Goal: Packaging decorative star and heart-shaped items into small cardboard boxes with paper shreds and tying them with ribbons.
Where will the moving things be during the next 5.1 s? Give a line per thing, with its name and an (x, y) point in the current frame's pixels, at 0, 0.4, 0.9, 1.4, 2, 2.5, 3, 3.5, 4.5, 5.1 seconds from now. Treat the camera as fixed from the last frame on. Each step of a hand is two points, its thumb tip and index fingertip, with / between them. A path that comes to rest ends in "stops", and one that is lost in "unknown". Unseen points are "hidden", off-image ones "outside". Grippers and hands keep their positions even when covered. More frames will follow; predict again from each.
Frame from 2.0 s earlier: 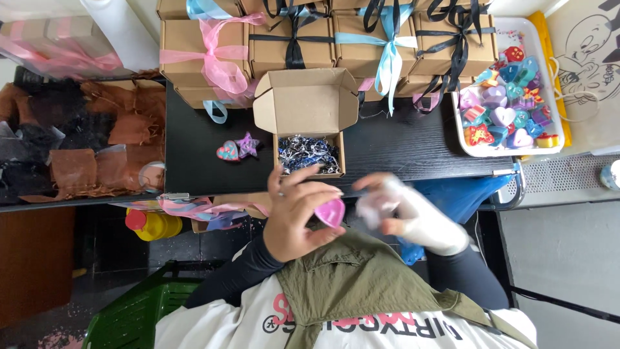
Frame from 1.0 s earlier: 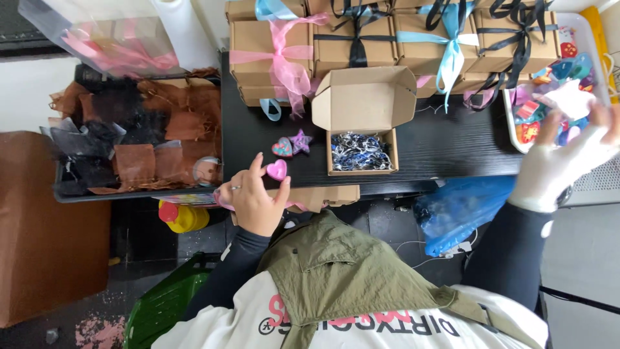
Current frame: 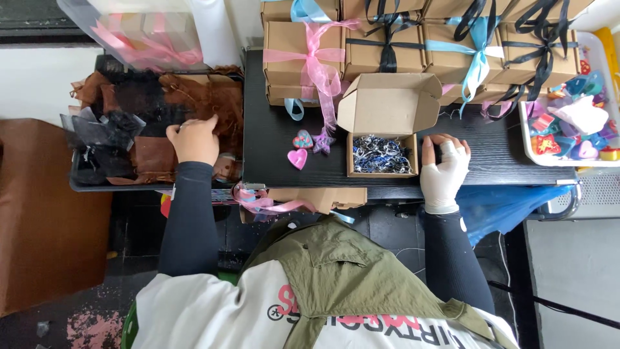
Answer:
purple star: (323, 142) (323, 142) (323, 142) (323, 142) (323, 142) (323, 142) (323, 142) (323, 142) hidden (335, 194)
brown organza pouch: hidden (223, 113) (332, 185) (344, 229) (190, 97) hidden hidden hidden hidden hidden
brown organza pouch: hidden hidden hidden hidden hidden hidden (330, 166) (332, 237) (282, 195) (312, 196)
left hand: (211, 136)/(216, 122) (220, 121)/(209, 127) (312, 183)/(313, 183) (330, 224)/(338, 181) (201, 91)/(190, 89) (219, 133)/(195, 81) (310, 171)/(307, 167) (316, 200)/(339, 188) (294, 186)/(285, 177) (320, 195)/(318, 176)
right hand: (427, 139)/(430, 142) (445, 148)/(442, 151) (353, 219)/(361, 193) (350, 215)/(360, 205) (357, 198)/(354, 181) (361, 195)/(357, 182) (351, 194)/(358, 175) (351, 235)/(366, 227) (323, 153)/(322, 128) (340, 215)/(348, 188)

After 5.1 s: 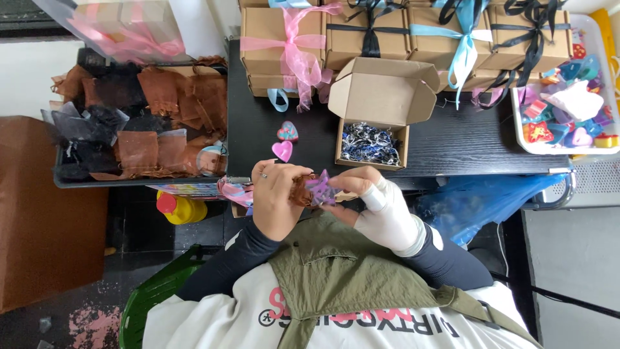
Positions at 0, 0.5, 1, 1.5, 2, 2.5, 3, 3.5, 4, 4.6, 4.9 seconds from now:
purple star: (321, 189) (325, 187) (318, 185) (323, 181) (337, 201) (333, 208) (327, 206) (320, 203) (328, 193) (372, 154) (363, 153)
brown organza pouch: (301, 191) (314, 196) (312, 194) (321, 188) (338, 197) (339, 200) (328, 199) (327, 199) (337, 192) (377, 148) (369, 148)
left hand: (310, 189)/(306, 171) (329, 205)/(326, 179) (340, 197)/(325, 174) (338, 204)/(330, 165) (352, 229)/(352, 171) (334, 186)/(341, 191) (336, 186)/(337, 175) (313, 161)/(331, 164) (309, 155)/(329, 156) (343, 176)/(343, 166) (342, 174)/(342, 167)
right hand: (329, 210)/(335, 182) (326, 214)/(325, 188) (322, 213)/(318, 204) (331, 204)/(337, 190) (344, 206)/(357, 193) (353, 195)/(363, 190) (337, 202)/(347, 197) (348, 219)/(366, 216) (335, 214)/(344, 180) (376, 140)/(377, 129) (369, 137)/(373, 130)

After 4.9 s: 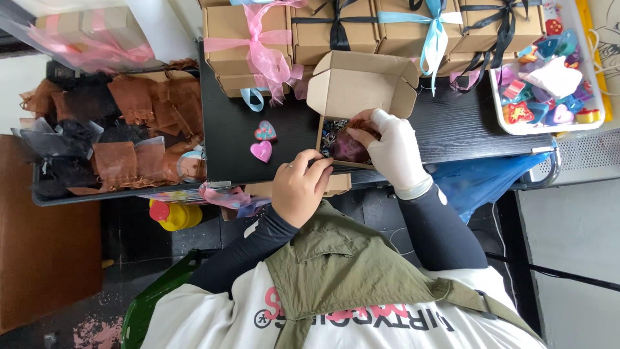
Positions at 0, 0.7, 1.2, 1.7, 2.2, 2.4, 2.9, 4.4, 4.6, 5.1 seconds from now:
pink heart: (262, 150) (262, 150) (262, 150) (303, 188) (323, 201) (322, 199) (318, 190) (320, 182) (322, 181) (307, 187)
black organza pouch: hidden hidden hidden hidden hidden (99, 93) (114, 99) (155, 78) (156, 86) (143, 95)
left hand: (329, 169)/(328, 161) (330, 169)/(329, 162) (273, 155)/(223, 126) (313, 186)/(291, 159) (168, 127)/(153, 120) (129, 116)/(80, 95) (128, 110)/(122, 111) (138, 77)/(127, 65) (144, 83)/(151, 74) (147, 90)/(151, 93)
right hand: (353, 130)/(356, 122) (347, 134)/(350, 125) (370, 154)/(376, 149) (341, 197)/(326, 157) (344, 214)/(332, 181) (346, 212)/(332, 180) (340, 204)/(327, 175) (336, 197)/(325, 170) (337, 196)/(325, 169) (330, 201)/(310, 178)

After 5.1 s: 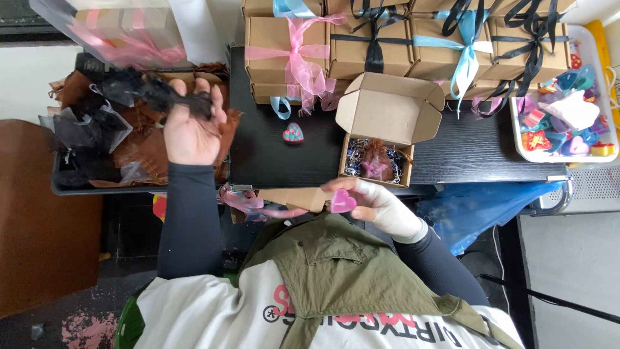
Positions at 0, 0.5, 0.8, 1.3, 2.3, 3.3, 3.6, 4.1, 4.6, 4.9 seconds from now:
pink heart: (342, 202) (304, 189) (341, 177) (347, 188) (337, 195) (359, 219) (356, 224) (363, 211) (356, 212) (361, 203)
brown organza pouch: (227, 134) (283, 179) (323, 164) (215, 106) stops
black organza pouch: (174, 97) (219, 136) (228, 160) (194, 111) (307, 174) (321, 232) (322, 242) (329, 231) (325, 210) (326, 202)
black organza pouch: hidden hidden hidden hidden hidden (296, 182) (307, 205) hidden hidden hidden
left hand: (178, 93)/(182, 96) (222, 135)/(227, 134) (249, 156)/(260, 139) (180, 110)/(188, 108) (313, 173)/(307, 167) (293, 191)/(310, 174) (321, 222)/(332, 208) (313, 194)/(314, 202) (334, 240)/(347, 216) (331, 224)/(331, 189)
right hand: (351, 216)/(331, 190) (312, 206)/(294, 182) (350, 192)/(336, 163) (357, 202)/(335, 177) (333, 217)/(331, 180) (376, 235)/(345, 208) (372, 236)/(342, 214) (381, 229)/(355, 201) (363, 240)/(350, 201) (358, 231)/(361, 190)

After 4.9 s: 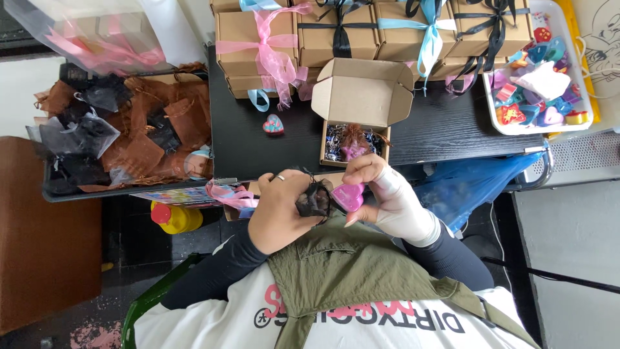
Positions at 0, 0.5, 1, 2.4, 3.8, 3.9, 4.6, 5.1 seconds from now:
pink heart: (349, 197) (324, 195) (319, 198) (301, 207) (382, 142) (376, 144) (365, 141) (365, 141)
black organza pouch: (315, 199) (313, 197) (315, 196) (307, 197) (385, 137) (377, 139) (366, 136) (366, 136)
black organza pouch: hidden hidden hidden hidden hidden hidden (294, 168) (322, 191)
left hand: (322, 220)/(319, 185) (335, 216)/(325, 191) (333, 214)/(325, 193) (295, 171)/(312, 165) (326, 173)/(335, 166) (323, 176)/(333, 170) (304, 174)/(297, 145) (287, 195)/(314, 161)
right hand: (347, 225)/(348, 184) (326, 221)/(334, 192) (325, 230)/(321, 184) (328, 210)/(333, 202) (379, 133)/(377, 122) (371, 137)/(370, 123) (392, 148)/(404, 136) (327, 203)/(344, 187)

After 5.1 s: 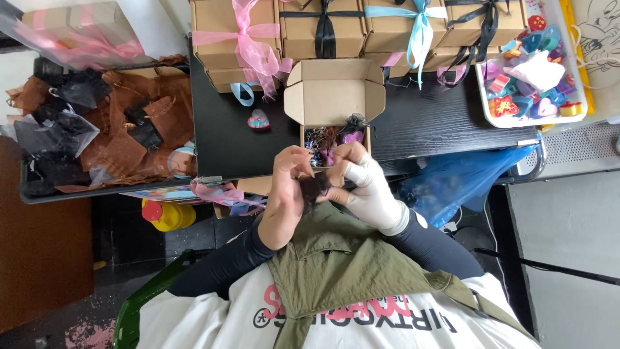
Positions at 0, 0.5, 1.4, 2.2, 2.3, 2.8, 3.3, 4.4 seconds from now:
blue and red patterned heart: (258, 120) (258, 120) (258, 120) hidden hidden hidden (310, 150) (312, 188)
open cardboard box with paper shreds: (334, 125) (334, 125) (334, 125) (334, 125) (334, 125) (357, 116) (365, 113) (365, 113)
black organza pouch: (313, 188) (314, 193) (316, 187) (273, 197) (265, 198) (265, 199) (282, 192) (298, 187)
left hand: (276, 193)/(304, 157) (316, 207)/(313, 157) (325, 198)/(314, 167) (292, 206)/(282, 189) (284, 201)/(275, 190) (278, 194)/(271, 187) (290, 186)/(288, 178) (301, 196)/(300, 173)
right hand: (319, 200)/(336, 182) (329, 189)/(334, 182) (336, 202)/(350, 197) (271, 148)/(257, 133) (280, 134)/(252, 121) (277, 131)/(269, 114) (322, 166)/(299, 137) (303, 221)/(307, 171)

